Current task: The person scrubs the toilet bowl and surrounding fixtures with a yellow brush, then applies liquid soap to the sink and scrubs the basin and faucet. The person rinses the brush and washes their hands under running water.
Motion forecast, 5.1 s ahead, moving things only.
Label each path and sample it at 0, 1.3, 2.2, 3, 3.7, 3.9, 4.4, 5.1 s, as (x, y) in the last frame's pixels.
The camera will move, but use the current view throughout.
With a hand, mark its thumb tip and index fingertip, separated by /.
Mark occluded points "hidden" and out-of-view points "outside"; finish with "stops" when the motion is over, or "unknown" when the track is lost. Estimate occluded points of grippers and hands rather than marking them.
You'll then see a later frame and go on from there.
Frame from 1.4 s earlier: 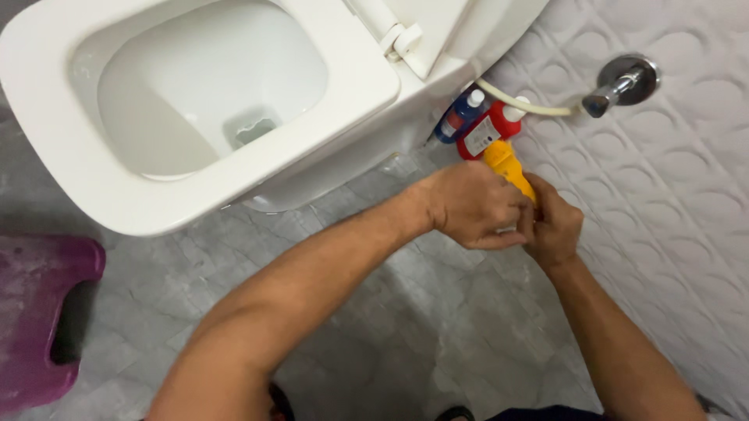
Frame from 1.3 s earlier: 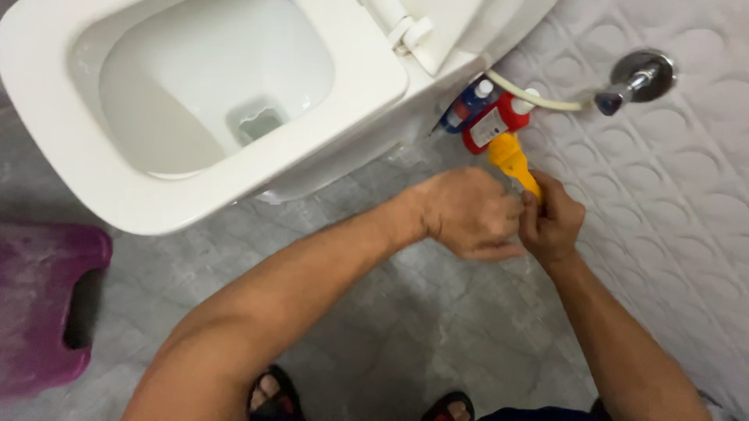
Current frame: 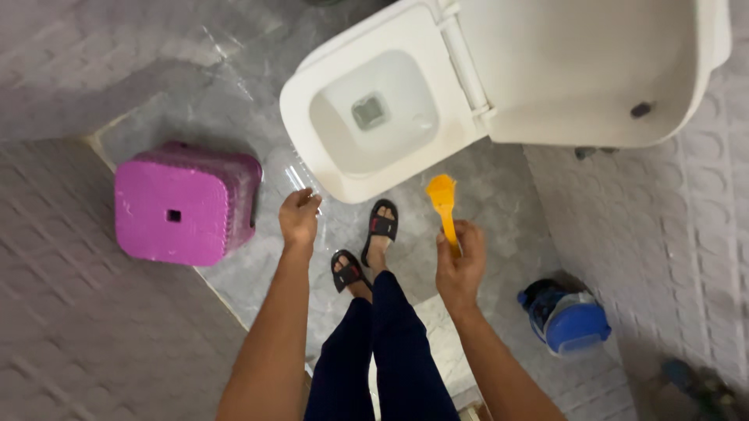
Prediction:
yellow scrub brush: (446, 210) (458, 223) (695, 279) (636, 265) (655, 418) outside outside (458, 230)
white toilet seat: (377, 108) (402, 95) outside (709, 31) stops
left hand: (319, 198)/(312, 192) (322, 166)/(324, 168) outside (714, 8)/outside outside/(381, 418) outside outside (424, 309)/(414, 291)
right hand: (441, 235)/(448, 228) (446, 251)/(455, 244) (660, 302)/(674, 296) (613, 297)/(623, 293) outside outside outside outside

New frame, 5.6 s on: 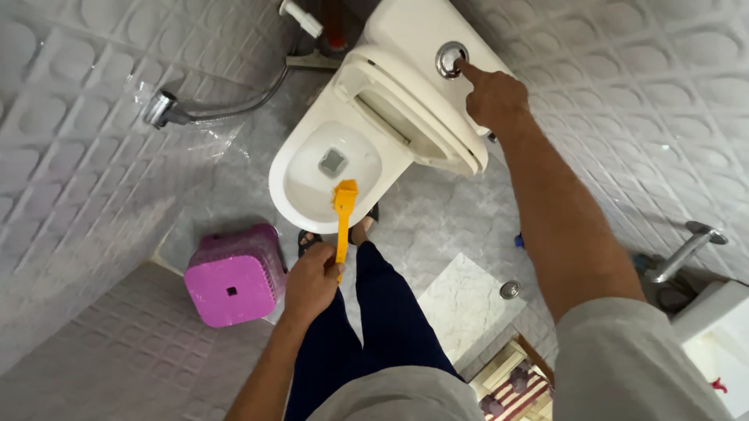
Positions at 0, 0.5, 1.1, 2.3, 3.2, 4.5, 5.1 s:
yellow scrub brush: (343, 223) (327, 230) (351, 284) (381, 311) (373, 311) (497, 347) (522, 328)
left hand: (342, 266)/(335, 258) (324, 273)/(320, 261) (347, 323)/(348, 310) (376, 347)/(369, 335) (360, 348)/(353, 337) (453, 372)/(448, 354) (473, 334)/(469, 319)
right hand: (475, 99)/(459, 59) (520, 91)/(531, 45) (427, 322)/(428, 302) (442, 372)/(465, 339) (464, 383)/(494, 354) (487, 362)/(477, 362) (515, 343)/(506, 342)

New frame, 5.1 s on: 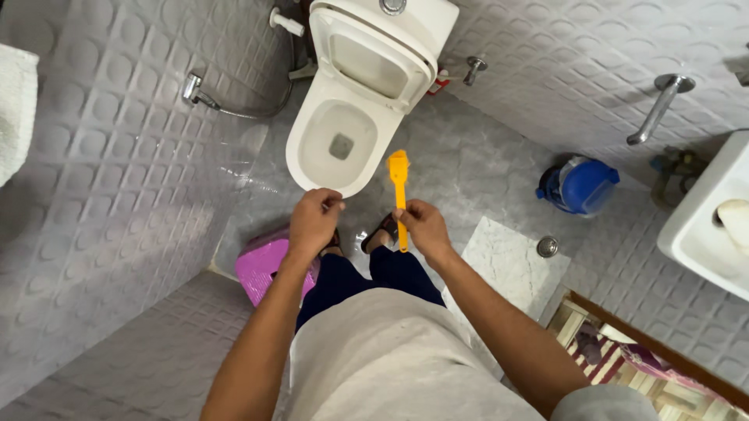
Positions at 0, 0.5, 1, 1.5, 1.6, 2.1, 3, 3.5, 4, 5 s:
yellow scrub brush: (400, 196) (412, 180) (470, 196) (562, 235) (578, 241) (677, 247) outside outside (728, 226) (730, 121)
white spray bottle with red collar: (736, 222) (736, 222) (736, 222) (736, 222) (736, 222) (736, 222) outside outside outside (719, 134)
left hand: (342, 206)/(338, 197) (339, 197)/(336, 191) (391, 182)/(391, 176) (504, 200)/(504, 193) (526, 202)/(528, 196) (607, 207)/(614, 200) (743, 216)/outside (730, 216)/outside (714, 196)/(730, 160) (667, 162)/(683, 122)
right hand: (397, 210)/(395, 215) (408, 193)/(405, 198) (460, 208)/(454, 209) (554, 250)/(546, 246) (571, 256)/(565, 251) (668, 265)/(683, 254) outside outside (719, 238)/(715, 218) (722, 150)/(734, 130)

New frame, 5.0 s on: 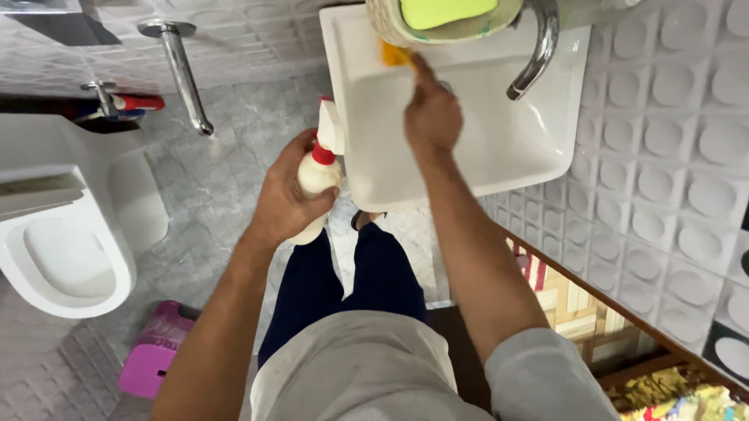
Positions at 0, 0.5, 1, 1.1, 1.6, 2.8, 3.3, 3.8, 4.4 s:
yellow scrub brush: (407, 60) (514, 72) (410, 87) (411, 66) (370, 73) (166, 219) (172, 189) (191, 175) (148, 206)
white spray bottle with red collar: (316, 178) (333, 182) (338, 177) (334, 167) (308, 172) (108, 267) (137, 192) (156, 163) (71, 146)
left hand: (335, 195)/(319, 136) (345, 194)/(334, 133) (351, 188)/(338, 127) (347, 187)/(332, 126) (329, 196)/(301, 136) (143, 256)/(106, 252) (124, 194)/(131, 187) (165, 159)/(147, 163) (125, 240)/(82, 237)
right hand: (422, 97)/(420, 66) (504, 94)/(492, 105) (432, 92)/(437, 100) (414, 86)/(419, 100) (396, 86)/(404, 100) (173, 235)/(186, 233) (179, 201)/(190, 202) (195, 187)/(204, 188) (155, 223)/(166, 223)

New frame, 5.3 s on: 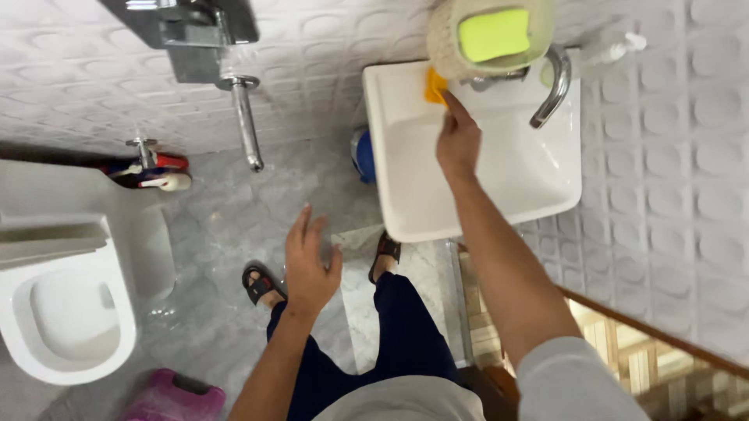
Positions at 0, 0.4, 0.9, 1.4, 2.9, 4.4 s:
yellow scrub brush: (441, 95) (405, 104) (420, 192) (475, 227) (631, 167) (541, 188)
clear soap pump bottle: (597, 55) (597, 55) (597, 55) (597, 55) (662, 81) (510, 202)
left hand: (334, 244)/(321, 213) (371, 223)/(360, 193) (380, 225)/(372, 194) (421, 228)/(427, 202) (650, 100)/(655, 64) (514, 218)/(515, 170)
right hand: (442, 111)/(438, 88) (419, 133)/(413, 113) (435, 209)/(427, 194) (496, 238)/(482, 223) (629, 184)/(639, 163) (545, 205)/(545, 188)

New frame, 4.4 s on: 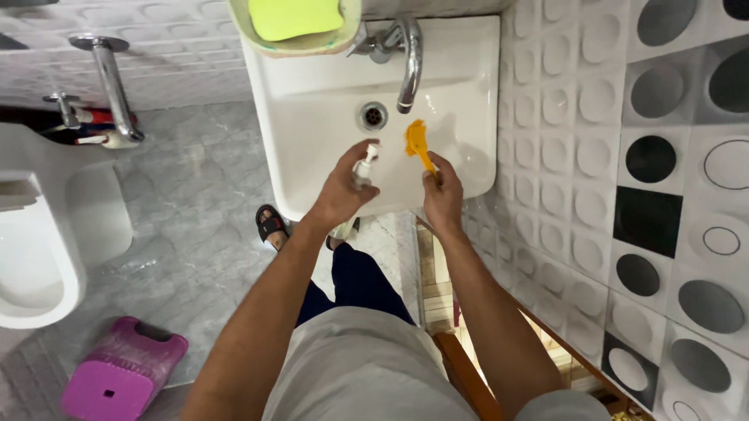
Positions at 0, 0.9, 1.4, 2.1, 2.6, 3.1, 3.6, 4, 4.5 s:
yellow scrub brush: (424, 153) (401, 159) (379, 170) (354, 171) (342, 157) (353, 162) (406, 173) (401, 156) (377, 159)
clear soap pump bottle: (363, 173) (323, 186) (326, 189) (333, 169) (314, 172) (327, 179) (325, 197) (320, 202) (318, 202)
left hand: (376, 189)/(372, 138) (340, 175)/(329, 140) (338, 170)/(327, 149) (352, 177)/(320, 120) (336, 165)/(303, 116) (343, 168)/(320, 131) (341, 177)/(328, 141) (338, 183)/(325, 154) (331, 175)/(317, 157)
right hand: (427, 172)/(429, 154) (405, 179)/(406, 166) (374, 192)/(385, 169) (330, 208)/(352, 186) (309, 212)/(334, 196) (315, 217)/(340, 204) (392, 200)/(395, 194) (408, 179)/(403, 161) (391, 173)/(383, 159)

